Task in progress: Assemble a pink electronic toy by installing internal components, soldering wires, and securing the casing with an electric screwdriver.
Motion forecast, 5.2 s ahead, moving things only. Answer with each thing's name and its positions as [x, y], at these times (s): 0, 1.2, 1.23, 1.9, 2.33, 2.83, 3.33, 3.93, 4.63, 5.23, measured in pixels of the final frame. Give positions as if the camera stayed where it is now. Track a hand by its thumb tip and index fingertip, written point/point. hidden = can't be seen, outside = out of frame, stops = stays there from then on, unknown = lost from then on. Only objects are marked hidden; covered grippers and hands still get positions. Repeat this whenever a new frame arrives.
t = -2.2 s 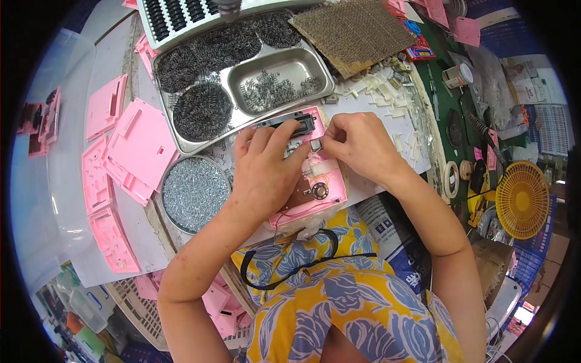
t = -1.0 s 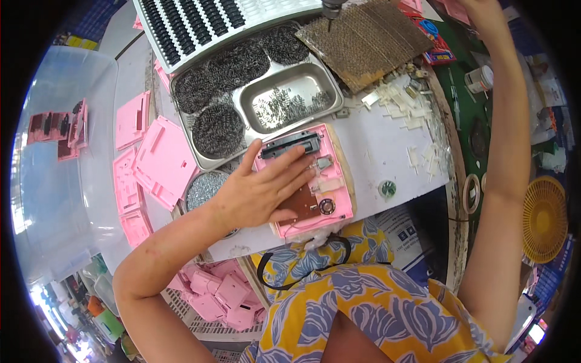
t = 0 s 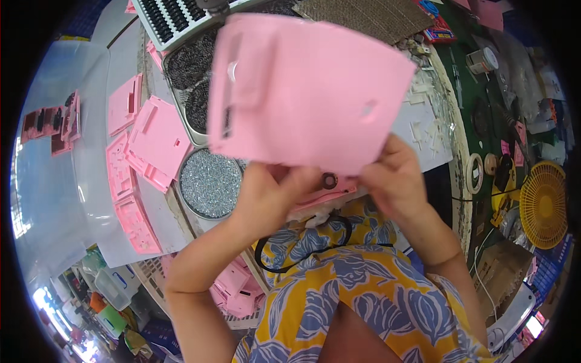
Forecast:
pink back cover: [304, 95] [299, 155] stops
gray electric screwdriver: [216, 6] hidden hidden [245, 29] [443, 179] [437, 155] [466, 184] [468, 199] [446, 127] [456, 164]
left hand: [313, 177]/[303, 135] [276, 195]/[258, 168] [273, 199]/[258, 170] [211, 175]/[205, 181] [311, 193]/[309, 190] [318, 194]/[314, 191] [330, 190]/[313, 200] [339, 199]/[339, 193] [225, 181]/[219, 179] [314, 184]/[309, 184]
right hand: [374, 161]/[357, 126] [336, 177]/[332, 130] [337, 177]/[331, 131] [167, 13]/[173, 1] [362, 231]/[361, 154] [336, 209]/[338, 147] [397, 212]/[399, 175] [417, 235]/[415, 192] [369, 138]/[376, 116] [409, 224]/[396, 145]

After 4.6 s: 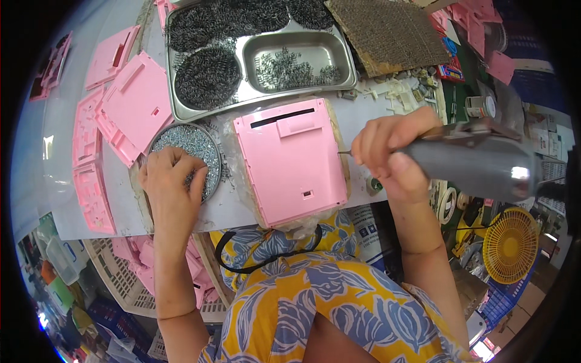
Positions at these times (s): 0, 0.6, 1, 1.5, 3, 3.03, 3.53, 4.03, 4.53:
gray electric screwdriver: [454, 163] [480, 212] [478, 216] [462, 81] [244, 209] [241, 207] [280, 125] [266, 209] [290, 65]
left hand: [199, 166]/[193, 162] [303, 189]/[300, 188] [310, 191]/[310, 188] [198, 164]/[190, 153] [253, 188]/[245, 185] [253, 189]/[245, 186] [240, 182]/[232, 179] [261, 197]/[249, 191] [251, 194]/[248, 191]
right hand: [392, 158]/[398, 136] [455, 263]/[457, 185] [419, 263]/[429, 200] [408, 84]/[401, 54] [208, 270]/[237, 172] [208, 269]/[236, 175] [242, 159]/[250, 95] [232, 263]/[254, 183] [229, 96]/[231, 61]

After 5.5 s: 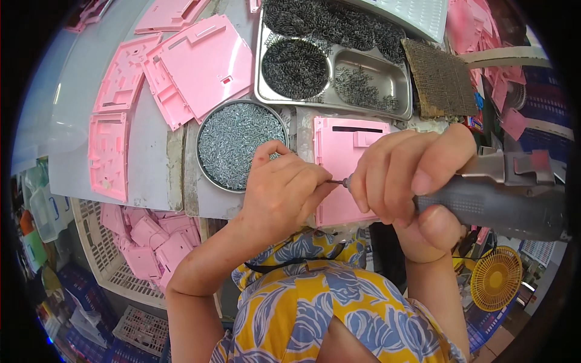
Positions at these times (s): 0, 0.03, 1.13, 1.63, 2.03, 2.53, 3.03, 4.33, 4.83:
pink back cover: [347, 168] [347, 168] [347, 168] [347, 168] [347, 168] [290, 228] hidden hidden hidden
gray electric screwdriver: [468, 200] [468, 199] [476, 211] [441, 253] [401, 278] [540, 221] [504, 142] outside outside
pink toy housing with circuit board: hidden hidden hidden hidden hidden hidden hidden [373, 175] [349, 169]
left hand: [328, 187]/[326, 178] [327, 187]/[326, 177] [320, 201]/[323, 197] [304, 205]/[326, 188] [327, 192]/[341, 173] [286, 209]/[276, 175] [120, 51]/[114, 46] [331, 231]/[342, 225] [331, 225]/[332, 222]
right hand: [443, 220]/[433, 168] [441, 219]/[432, 168] [457, 258]/[449, 200] [380, 274]/[386, 244] [339, 274]/[347, 256] [539, 257]/[538, 229] [488, 151]/[493, 108] [397, 169]/[377, 161] [371, 166]/[380, 169]

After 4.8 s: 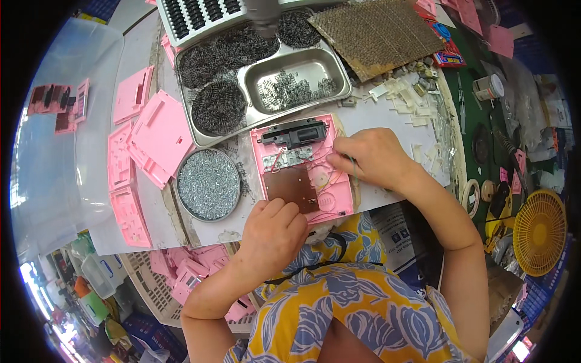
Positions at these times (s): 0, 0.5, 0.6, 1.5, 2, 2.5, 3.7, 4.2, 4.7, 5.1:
small round speaker: hidden hidden hidden hidden hidden hidden [346, 195] [327, 196] stops
left hand: [307, 228]/[302, 225] [331, 235]/[336, 222] [331, 228]/[335, 217] [292, 226]/[291, 223] [294, 264]/[293, 258] [293, 234]/[292, 225] [288, 237]/[288, 226] [286, 235]/[288, 225] stops
right hand: [331, 157]/[346, 155] [361, 257]/[368, 245] [355, 200]/[366, 189] [334, 232]/[323, 214] [294, 233]/[297, 224] [416, 101]/[416, 103] [360, 192]/[356, 181] [333, 208]/[341, 201] [334, 210]/[339, 205] [339, 211]/[335, 201]

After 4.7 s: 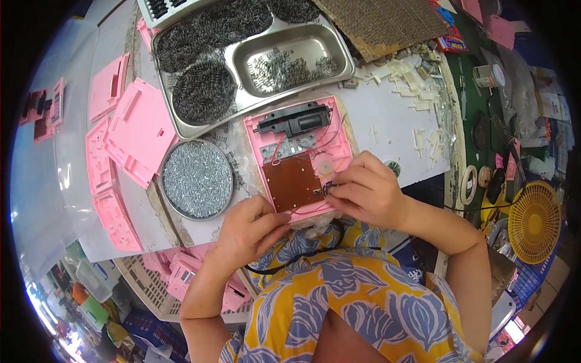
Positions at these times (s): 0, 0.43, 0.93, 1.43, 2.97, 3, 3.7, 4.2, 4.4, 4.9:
white plastic latch: hidden hidden hidden hidden [427, 165] [431, 160] [344, 165] [331, 164] [345, 165] [345, 165]
left hand: [285, 230]/[286, 219] [281, 229]/[286, 216] [281, 234]/[284, 221] [285, 52]/[280, 47] [331, 187]/[323, 178] [332, 183]/[323, 174] [311, 201]/[313, 194] [315, 199]/[318, 191] [313, 199]/[316, 190] [342, 151]/[339, 139]
right hand: [336, 200]/[342, 194] [341, 201]/[338, 191] [395, 98]/[391, 85] [423, 108]/[420, 101] [414, 186]/[407, 158] [426, 176]/[416, 152] [357, 171]/[351, 155] [341, 176]/[337, 166] [399, 108]/[396, 97] [410, 106]/[418, 94]

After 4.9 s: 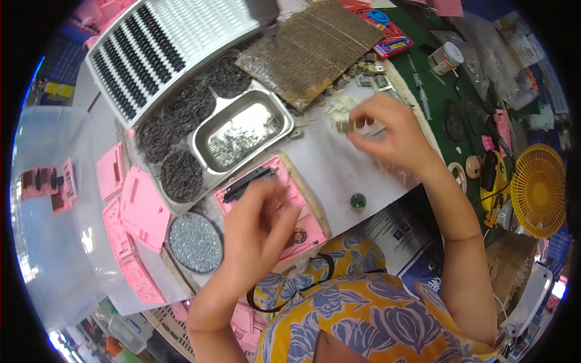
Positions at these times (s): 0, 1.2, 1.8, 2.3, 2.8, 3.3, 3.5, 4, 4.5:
small metal solenoid with white tip: [345, 127] [362, 156] [363, 141] [358, 151] [387, 173] [363, 197] [355, 205] [328, 232] [321, 243]
left hand: [292, 203]/[288, 193] [300, 96]/[283, 99] [271, 140]/[262, 143] [273, 95]/[264, 94] [273, 85]/[265, 84] [268, 177]/[268, 169] [293, 239]/[297, 231] [314, 248]/[301, 219] [311, 249]/[294, 226]
right hand: [355, 136]/[359, 121] [359, 168]/[355, 159] [361, 144]/[366, 139] [365, 159]/[370, 157] [391, 185]/[377, 162] [368, 208]/[359, 189] [364, 209]/[354, 192] [332, 247]/[315, 219] [322, 249]/[307, 224]

